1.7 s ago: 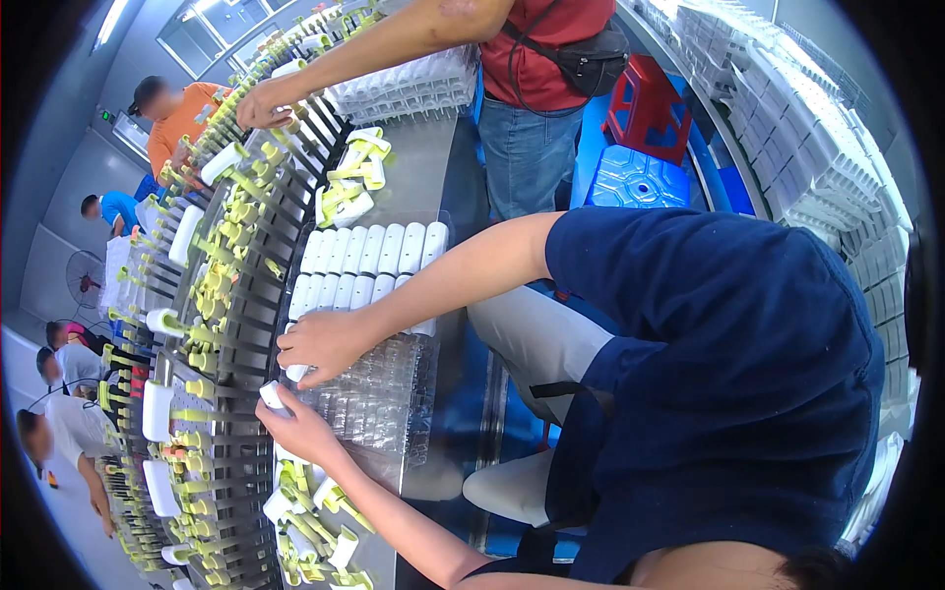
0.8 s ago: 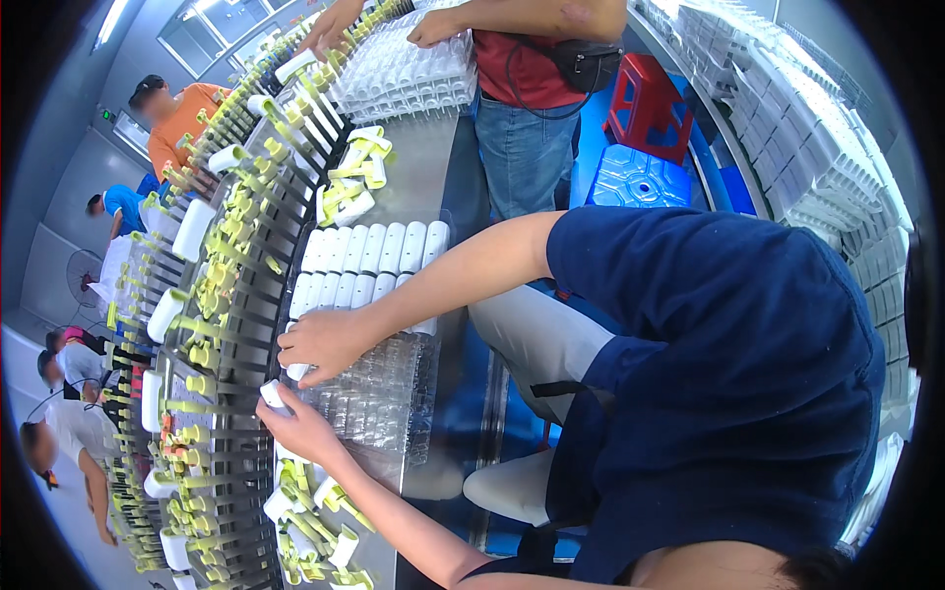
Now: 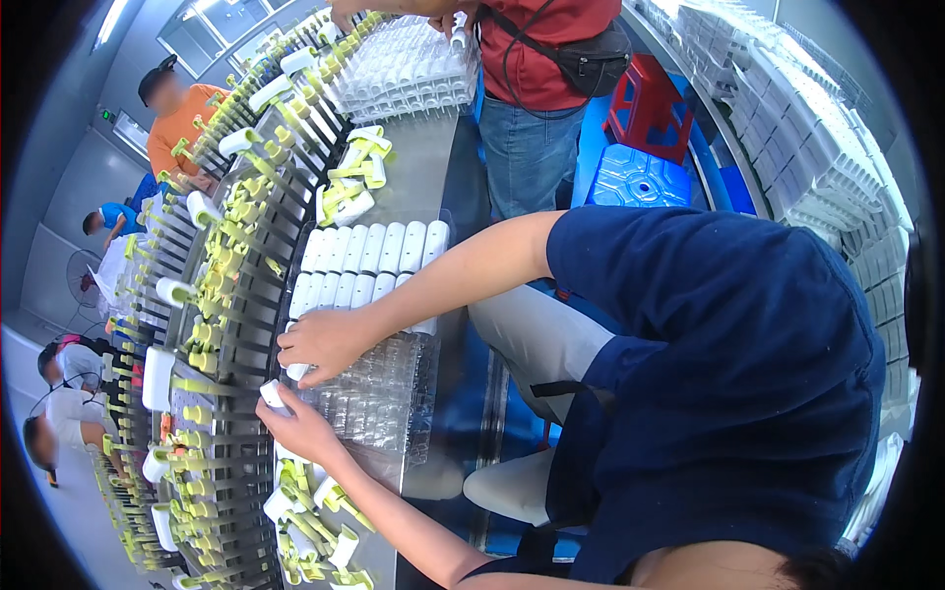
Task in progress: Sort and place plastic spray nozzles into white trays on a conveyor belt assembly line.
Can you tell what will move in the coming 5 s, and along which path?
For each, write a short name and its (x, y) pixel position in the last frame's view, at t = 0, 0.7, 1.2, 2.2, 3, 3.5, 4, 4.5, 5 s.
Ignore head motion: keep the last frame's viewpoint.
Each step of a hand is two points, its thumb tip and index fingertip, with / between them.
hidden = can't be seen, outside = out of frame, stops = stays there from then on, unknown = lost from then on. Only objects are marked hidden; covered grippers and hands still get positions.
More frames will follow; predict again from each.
white plastic nozzle shell: (273, 394) (273, 397) (273, 394) (273, 394) (183, 261) (165, 260) (156, 342) hidden hidden
white plastic nozzle shell: (298, 369) (298, 371) (299, 369) (298, 369) (293, 336) (288, 348) (290, 374) (256, 285) (292, 286)
left hand: (276, 388)/(267, 395) (276, 390)/(267, 398) (277, 387)/(268, 394) (277, 386)/(268, 394) (190, 240)/(190, 249) (164, 239)/(175, 253) (170, 329)/(144, 348) (302, 325)/(292, 332) (296, 329)/(277, 345)
right hand: (307, 389)/(294, 363) (306, 391)/(292, 365) (307, 388)/(294, 362) (306, 388)/(294, 362) (305, 379)/(292, 351) (305, 389)/(288, 363) (300, 393)/(290, 367) (239, 305)/(244, 288) (276, 297)/(294, 296)

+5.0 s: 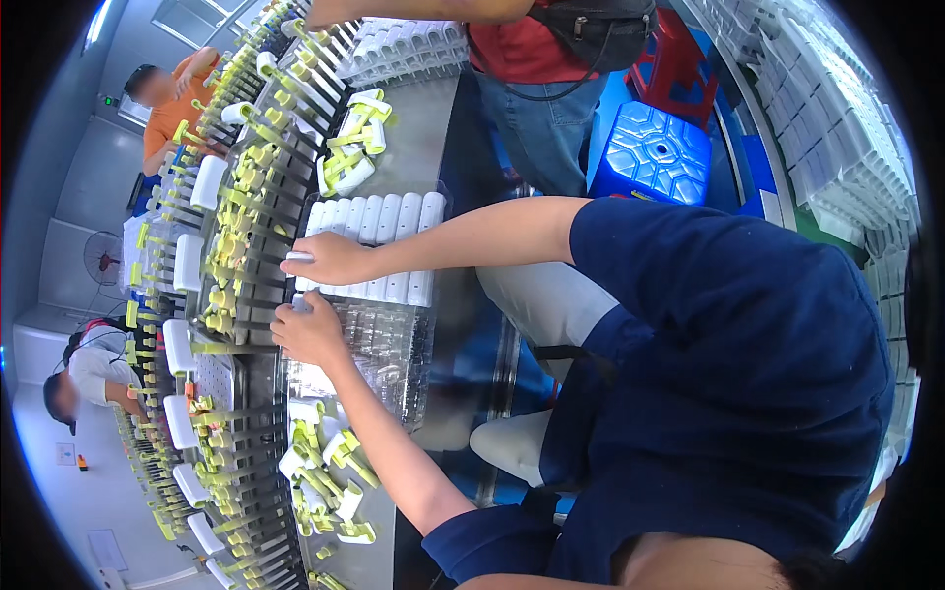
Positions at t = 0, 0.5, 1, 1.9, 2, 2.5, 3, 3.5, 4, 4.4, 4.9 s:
white plastic nozzle shell: (300, 304) (294, 308) (270, 303) (186, 251) (176, 268) hidden hidden hidden hidden hidden hidden
white plastic nozzle shell: hidden hidden hidden (313, 311) (313, 311) (313, 311) (301, 310) (299, 312) (296, 310) stops
left hand: (306, 295)/(288, 311) (297, 293)/(285, 308) (271, 295)/(257, 303) (204, 248)/(174, 254) (199, 263)/(163, 270) (283, 304)/(277, 311) (301, 303)/(293, 308) (300, 297)/(295, 308) stops

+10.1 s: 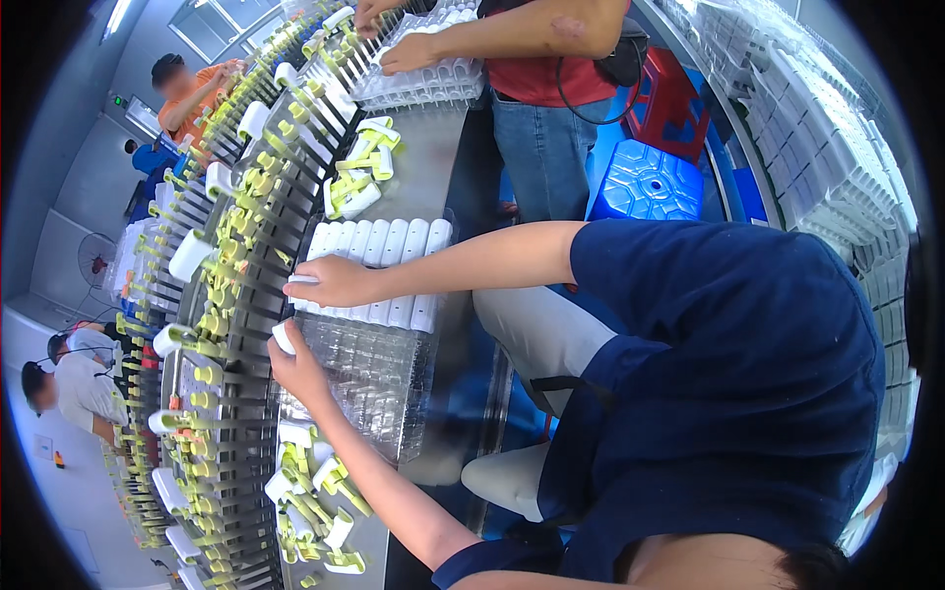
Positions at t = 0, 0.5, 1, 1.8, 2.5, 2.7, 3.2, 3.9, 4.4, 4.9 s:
white plastic nozzle shell: (285, 338) (285, 338) (285, 336) (285, 338) (286, 338) (285, 337) (286, 333) (284, 338) (284, 337) (194, 270)
left hand: (288, 322)/(290, 334) (287, 321)/(292, 337) (288, 320)/(292, 334) (288, 322)/(292, 337) (288, 322)/(291, 334) (287, 321)/(290, 333) (290, 317)/(293, 330) (287, 323)/(291, 335) (289, 323)/(289, 333) (198, 254)/(209, 258)

